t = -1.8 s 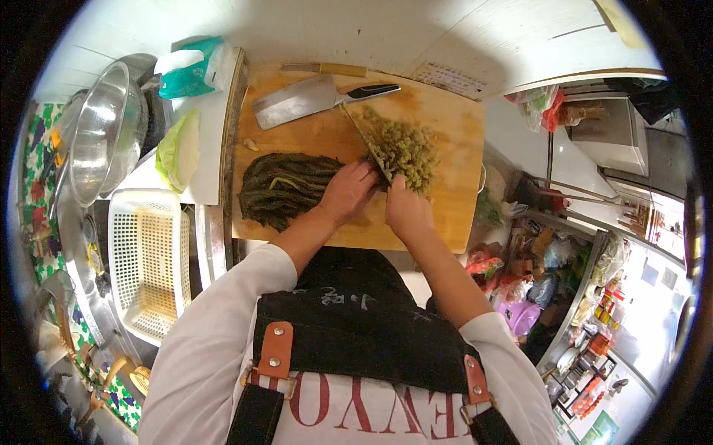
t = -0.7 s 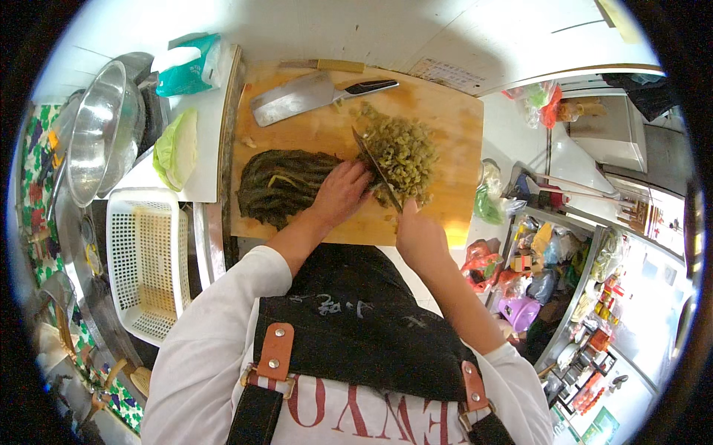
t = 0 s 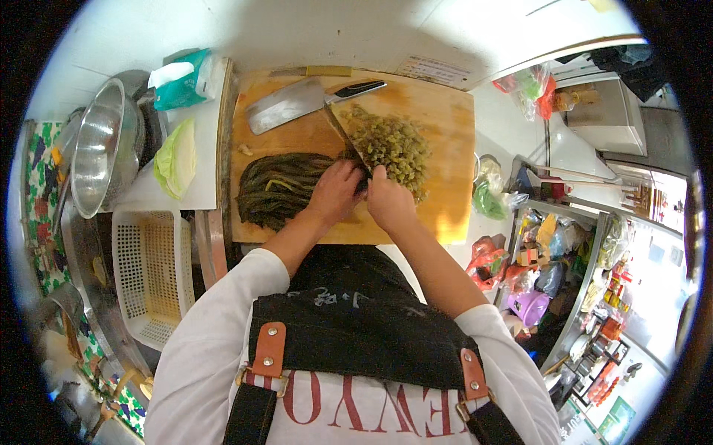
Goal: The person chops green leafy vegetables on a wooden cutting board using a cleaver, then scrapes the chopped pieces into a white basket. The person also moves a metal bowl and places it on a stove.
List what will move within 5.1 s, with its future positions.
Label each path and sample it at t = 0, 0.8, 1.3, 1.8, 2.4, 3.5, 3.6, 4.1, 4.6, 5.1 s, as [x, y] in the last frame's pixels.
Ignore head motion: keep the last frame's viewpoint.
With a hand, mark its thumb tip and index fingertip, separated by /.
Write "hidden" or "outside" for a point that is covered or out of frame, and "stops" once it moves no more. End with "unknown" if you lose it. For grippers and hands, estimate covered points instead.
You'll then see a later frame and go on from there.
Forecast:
dark cleaver with wooden handle: [349, 140] [376, 148] [383, 176] [420, 222] [410, 188] [369, 164] [363, 166] [373, 180] [360, 165] [378, 165]
bunch of dark leafy greens: [284, 187] [279, 186] [299, 188] [299, 188] [286, 184] [278, 190] [276, 190] [275, 189] [285, 183] [291, 183]
left hand: [362, 194]/[361, 172] [337, 174]/[329, 157] [426, 192]/[430, 155] [371, 130]/[369, 109] [329, 179]/[312, 144] [351, 189]/[348, 168] [352, 188]/[351, 173] [354, 185]/[354, 172] [342, 189]/[335, 166] [359, 165]/[352, 153]
right hand: [369, 184]/[380, 182] [404, 204]/[412, 187] [422, 232]/[431, 224] [456, 252]/[464, 244] [450, 202]/[456, 196] [403, 216]/[407, 210] [399, 215]/[403, 210] [405, 229]/[409, 226] [376, 203]/[379, 196] [393, 195]/[399, 193]

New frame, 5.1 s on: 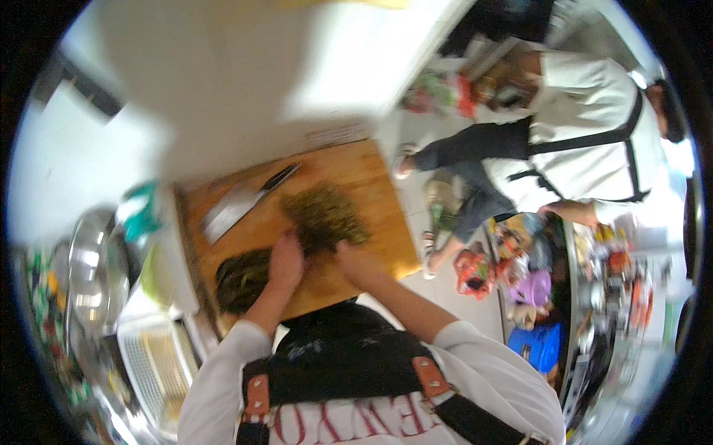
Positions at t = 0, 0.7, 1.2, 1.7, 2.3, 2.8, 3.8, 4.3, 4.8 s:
dark cleaver with wooden handle: [317, 237] [329, 251] [316, 238] [309, 238] [295, 225] [314, 247] [309, 245] [320, 234] [312, 228]
left hand: [302, 243]/[294, 234] [312, 254]/[311, 244] [315, 256]/[311, 245] [312, 258]/[308, 245] [309, 260]/[304, 247] [309, 263]/[306, 247] [310, 263]/[306, 252] [298, 260]/[288, 235] [310, 247]/[294, 228]
right hand: [339, 257]/[345, 254] [362, 276]/[362, 272] [350, 269]/[350, 264] [345, 271]/[345, 264] [332, 258]/[336, 251] [351, 278]/[355, 273] [341, 277]/[345, 270] [348, 263]/[356, 258] [345, 263]/[353, 260]

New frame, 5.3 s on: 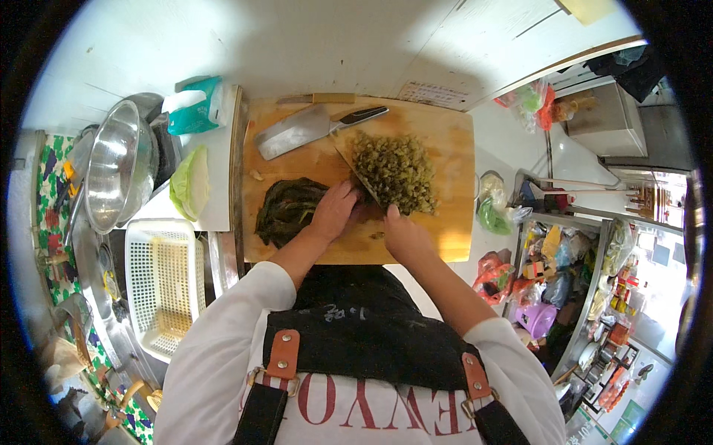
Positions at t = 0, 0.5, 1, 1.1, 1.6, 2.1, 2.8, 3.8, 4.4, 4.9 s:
dark cleaver with wooden handle: [361, 176] [357, 173] [354, 172] [350, 164] [349, 169] [348, 169] [348, 171] [376, 240] [413, 177] [459, 152]
left hand: [358, 207]/[359, 193] [362, 208]/[361, 197] [359, 211]/[362, 197] [357, 212]/[360, 198] [356, 210]/[356, 198] [351, 213]/[353, 195] [352, 215]/[356, 196] [304, 178]/[281, 151] [355, 149]/[373, 144] [402, 157]/[422, 159]
right hand: [390, 224]/[397, 222] [387, 228]/[393, 223] [378, 219]/[389, 217] [375, 210]/[383, 206] [377, 216]/[383, 209] [372, 210]/[383, 208] [369, 221]/[377, 215] [410, 257]/[415, 250] [430, 204]/[423, 218] [465, 180]/[453, 191]

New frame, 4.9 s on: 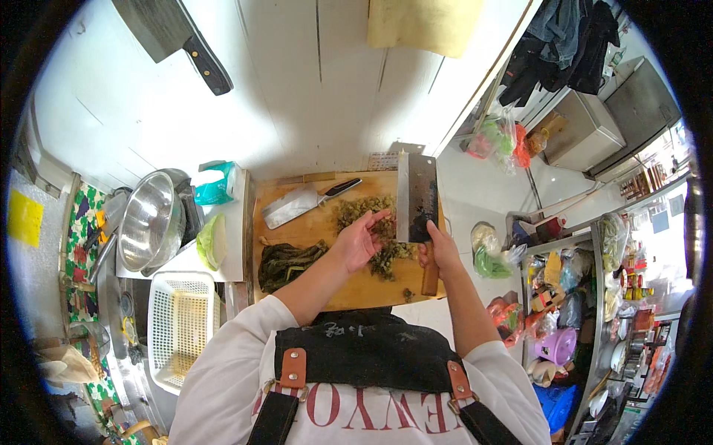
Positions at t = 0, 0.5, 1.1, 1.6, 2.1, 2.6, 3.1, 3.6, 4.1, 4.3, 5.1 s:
dark cleaver with wooden handle: [417, 199] [425, 247] [413, 231] [434, 265] [291, 139] [78, 79] [152, 117] stops
steel cleaver with black handle: [295, 205] [295, 205] [295, 205] [295, 205] [295, 205] [295, 205] [295, 205] [296, 209] [347, 201] [368, 241] [390, 269]
bunch of dark leafy greens: [290, 265] [290, 265] [290, 265] [290, 265] [290, 265] [290, 263] [289, 263] [292, 266] [288, 269] [286, 267] [199, 272]
left hand: [372, 212]/[391, 213] [400, 239]/[392, 210] [408, 277]/[435, 246] [373, 269]/[387, 226] [348, 262]/[344, 237] [310, 278]/[305, 257] [308, 287]/[304, 268] [310, 297]/[305, 277] [328, 265]/[314, 244] [308, 244]/[290, 229] [156, 251]/[153, 227]
right hand: [429, 222]/[422, 234] [440, 275]/[442, 277] [445, 280]/[451, 275] [479, 302]/[480, 295] [339, 194]/[341, 199] [111, 85]/[124, 93] [212, 135]/[220, 118] [338, 203]/[321, 189] [374, 227]/[377, 215] [393, 261]/[398, 258] [422, 272]/[424, 267]

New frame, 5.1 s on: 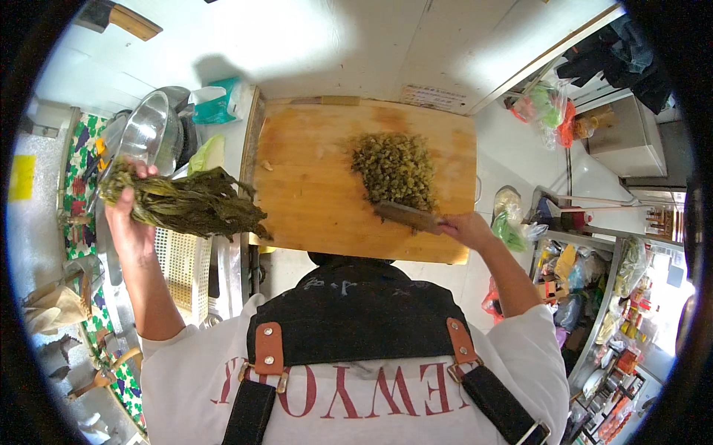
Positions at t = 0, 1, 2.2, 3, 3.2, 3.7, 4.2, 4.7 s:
steel cleaver with black handle: [407, 217] [378, 178] [364, 162] [370, 187] [365, 166] [364, 186] [362, 174] [365, 166]
bunch of dark leafy greens: [187, 202] [296, 206] stops
left hand: [127, 191]/[131, 160] [359, 193]/[354, 165] [359, 196]/[361, 185] [358, 199]/[360, 188] [358, 198]/[360, 186] [354, 199]/[358, 189] [355, 200]/[357, 189] [355, 203]/[359, 181]
right hand: [441, 230]/[445, 225] [397, 210]/[404, 202] [380, 198]/[385, 196] [383, 220]/[388, 216] [379, 207]/[384, 204] [378, 215]/[384, 211] [374, 213]/[378, 208] [377, 203]/[386, 201]

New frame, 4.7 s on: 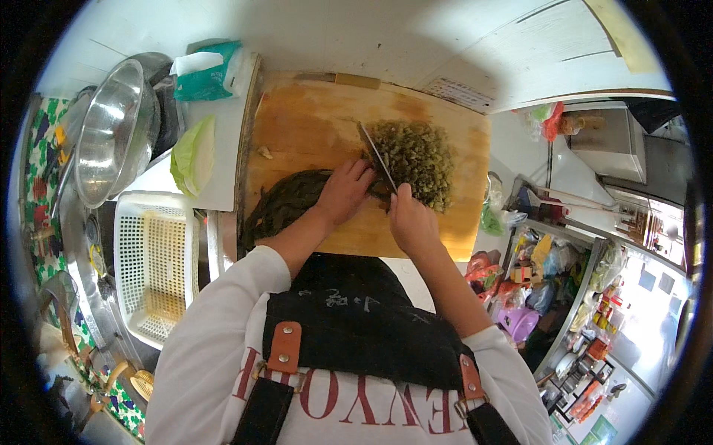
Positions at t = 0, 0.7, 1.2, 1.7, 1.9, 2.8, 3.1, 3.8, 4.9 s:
steel cleaver with black handle: [378, 157] [386, 171] [378, 169] [371, 162] [363, 149] [368, 167] [360, 149] [353, 148] [375, 161]
left hand: [362, 197]/[370, 173] [346, 205]/[350, 194] [367, 192]/[367, 175] [367, 189]/[371, 175] [367, 190]/[371, 176] [362, 191]/[365, 181] [361, 196]/[365, 183] [360, 197]/[362, 184] [356, 191]/[363, 172]
right hand: [394, 202]/[404, 199] [405, 214]/[414, 213] [398, 210]/[408, 210] [395, 206]/[398, 199] [391, 198]/[395, 192] [391, 213]/[395, 204] [385, 198]/[389, 193] [378, 196]/[382, 192] [392, 200]/[401, 199]

